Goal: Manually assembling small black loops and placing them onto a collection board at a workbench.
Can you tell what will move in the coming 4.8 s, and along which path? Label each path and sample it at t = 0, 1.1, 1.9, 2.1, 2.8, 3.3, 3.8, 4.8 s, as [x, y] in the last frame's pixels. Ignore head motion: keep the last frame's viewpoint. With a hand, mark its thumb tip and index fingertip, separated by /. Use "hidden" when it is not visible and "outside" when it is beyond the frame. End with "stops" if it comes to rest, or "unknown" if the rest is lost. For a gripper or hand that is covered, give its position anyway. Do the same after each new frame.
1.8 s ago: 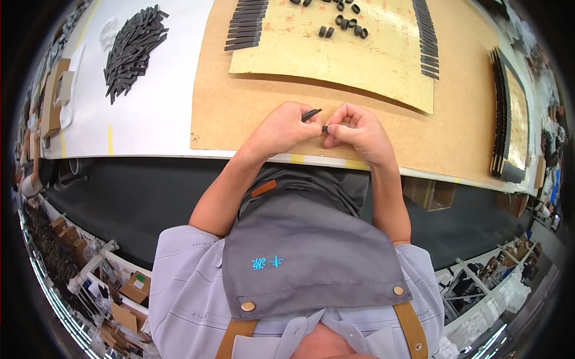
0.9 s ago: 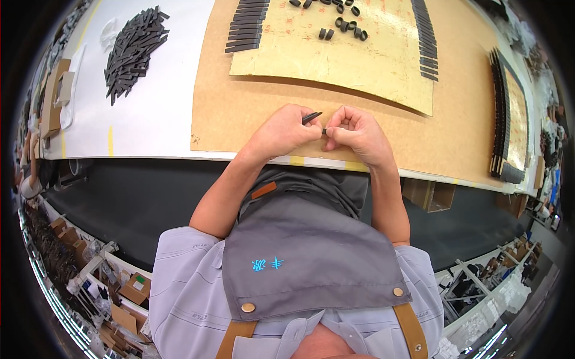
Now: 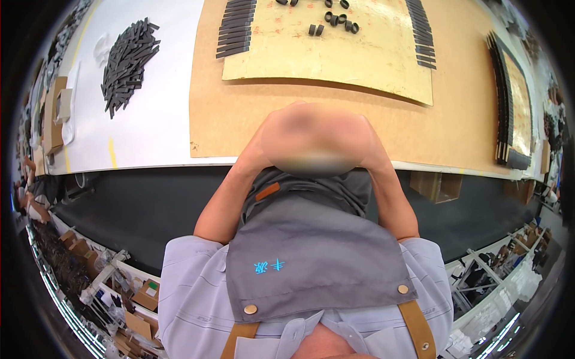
small black loop: hidden hidden [317, 91] [314, 102] [319, 116] [323, 126] [330, 126] [324, 129]
bunch of flat black strips: hidden [282, 109] [282, 103] [287, 105] [318, 114] [300, 113] [302, 109] [307, 112]
left hand: [315, 133]/[315, 131] [303, 111]/[312, 114] [296, 93]/[312, 93] [305, 98]/[313, 105] [328, 112]/[328, 115] [320, 124]/[313, 129] [321, 123]/[314, 128] [318, 128]/[315, 132]
right hand: [325, 125]/[327, 138] [320, 127]/[326, 140] [322, 103]/[321, 103] [328, 99]/[326, 101] [339, 111]/[341, 112] [330, 124]/[330, 124] [343, 125]/[337, 119] [330, 127]/[333, 124]

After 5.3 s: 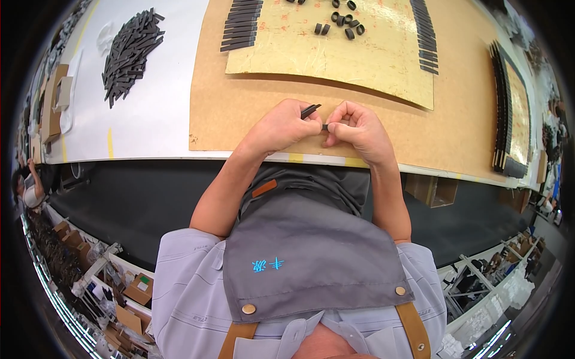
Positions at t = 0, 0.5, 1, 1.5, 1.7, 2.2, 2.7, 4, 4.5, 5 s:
small black loop: [325, 127] [324, 131] [322, 133] [323, 130] [323, 128] [330, 78] [335, 31] stops
bunch of flat black strips: [310, 111] [310, 120] [305, 122] [296, 118] [292, 116] [285, 105] [289, 101] [290, 105] [296, 109] [300, 110]
left hand: [320, 127]/[315, 131] [319, 132]/[315, 135] [316, 136]/[313, 137] [316, 131]/[319, 124] [316, 129]/[318, 123] [303, 103]/[315, 113] [301, 88]/[327, 82] [318, 113]/[311, 118] [322, 121]/[314, 125] [321, 125]/[314, 130]
right hand: [330, 127]/[333, 124] [328, 129]/[332, 126] [326, 133]/[329, 145] [327, 130]/[322, 138] [326, 132]/[319, 137] [328, 113]/[328, 121] [306, 111]/[307, 114] [330, 115]/[332, 114] [329, 120]/[329, 120] [328, 127]/[328, 125]

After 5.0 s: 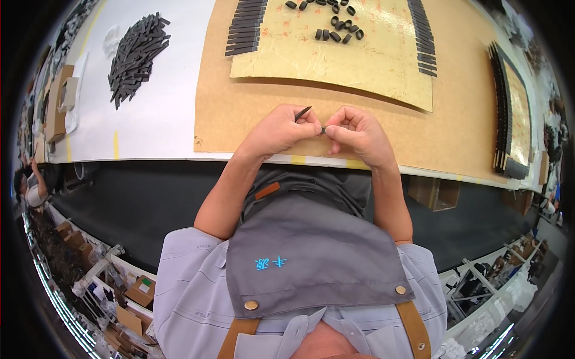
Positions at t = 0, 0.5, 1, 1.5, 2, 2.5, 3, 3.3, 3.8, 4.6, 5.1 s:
small black loop: [323, 130] [330, 130] [328, 131] [327, 130] [326, 130] [326, 130] [326, 130] [317, 132] [326, 118] [318, 62] [312, 28]
bunch of flat black strips: [302, 113] [307, 114] [310, 116] [311, 115] [310, 115] [311, 116] [309, 120] [294, 126] [300, 112] [278, 117] [277, 108]
left hand: [323, 127]/[316, 133] [322, 127]/[318, 131] [321, 129]/[317, 135] [322, 128]/[318, 134] [322, 128]/[317, 133] [322, 130]/[317, 134] [320, 132]/[316, 135] [309, 133]/[305, 137] [316, 124]/[316, 120] [297, 111]/[307, 116] [290, 92]/[315, 91]
right hand: [329, 130]/[329, 128] [342, 128]/[335, 125] [335, 129]/[335, 129] [333, 129]/[335, 127] [332, 129]/[336, 127] [332, 130]/[336, 128] [330, 128]/[332, 126] [319, 135]/[314, 135] [327, 125]/[327, 135] [315, 123]/[317, 139] [299, 126]/[299, 118]

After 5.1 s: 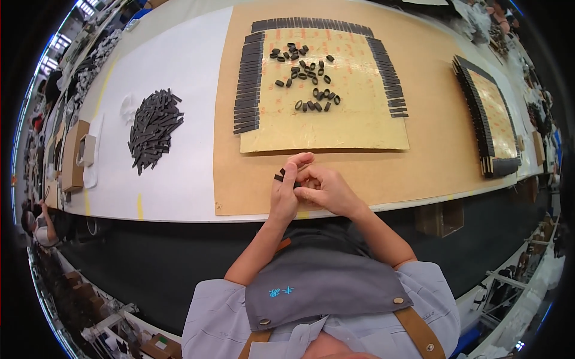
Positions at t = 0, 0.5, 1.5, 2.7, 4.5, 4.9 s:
small black loop: [296, 184] [303, 171] [311, 191] [323, 185] [319, 191] [318, 190]
bunch of flat black strips: [280, 176] [276, 171] [286, 185] [301, 177] [304, 183] [299, 185]
left hand: [289, 162]/[308, 158] [279, 159]/[297, 158] [309, 197]/[300, 193] [316, 186]/[312, 191] [315, 193]/[314, 195] [313, 193]/[311, 194]
right hand: [300, 189]/[299, 182] [316, 174]/[318, 173] [314, 190]/[311, 189] [334, 183]/[328, 181] [322, 189]/[323, 184] [320, 191]/[325, 204]

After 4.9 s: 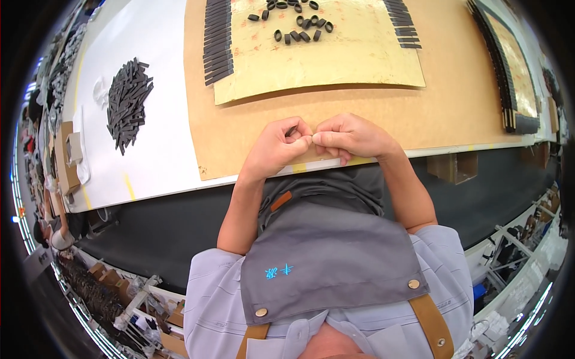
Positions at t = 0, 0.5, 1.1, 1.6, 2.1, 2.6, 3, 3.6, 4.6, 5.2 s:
small black loop: [312, 138] [313, 129] [312, 124] [311, 120] [323, 120] [319, 78] [314, 40] stops
bunch of flat black strips: [291, 132] [283, 129] [281, 127] [280, 125] [287, 123] [293, 122] [298, 120] hidden hidden hidden
left hand: [309, 140]/[306, 141] [308, 135]/[308, 127] [309, 134]/[308, 127] [307, 128]/[304, 121] [319, 122]/[318, 117] [323, 121]/[325, 113] [284, 94]/[314, 90] [303, 100]/[324, 89] [321, 121]/[320, 126] [315, 129]/[313, 132]
right hand: [317, 136]/[324, 152] [321, 126]/[319, 145] [326, 120]/[318, 137] [320, 123]/[318, 118] [335, 106]/[333, 109] [330, 109]/[333, 122] [326, 45]/[330, 51] [318, 106]/[317, 108] [329, 116]/[332, 118] [325, 128]/[324, 127]

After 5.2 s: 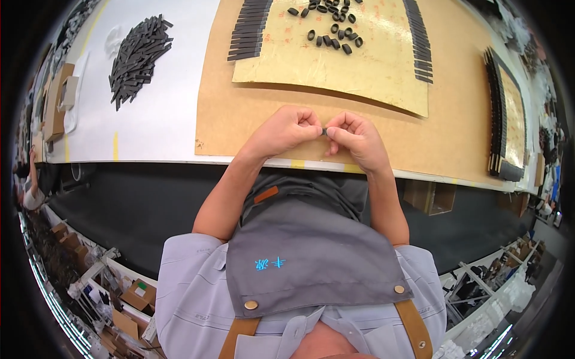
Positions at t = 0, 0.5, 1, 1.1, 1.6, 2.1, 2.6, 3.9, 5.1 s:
left hand: [321, 129]/[317, 132] [319, 125]/[315, 128] [318, 129]/[315, 133] [318, 129]/[315, 134] [318, 130]/[315, 133] [319, 132]/[316, 134] [318, 136]/[318, 135] [312, 104]/[315, 96] [311, 58]/[313, 46]
right hand: [330, 130]/[329, 130] [339, 128]/[334, 124] [331, 129]/[332, 128] [331, 128]/[332, 128] [330, 129]/[332, 128] [329, 130]/[332, 129] [325, 133]/[330, 150] [348, 85]/[348, 93] [431, 100]/[430, 96]

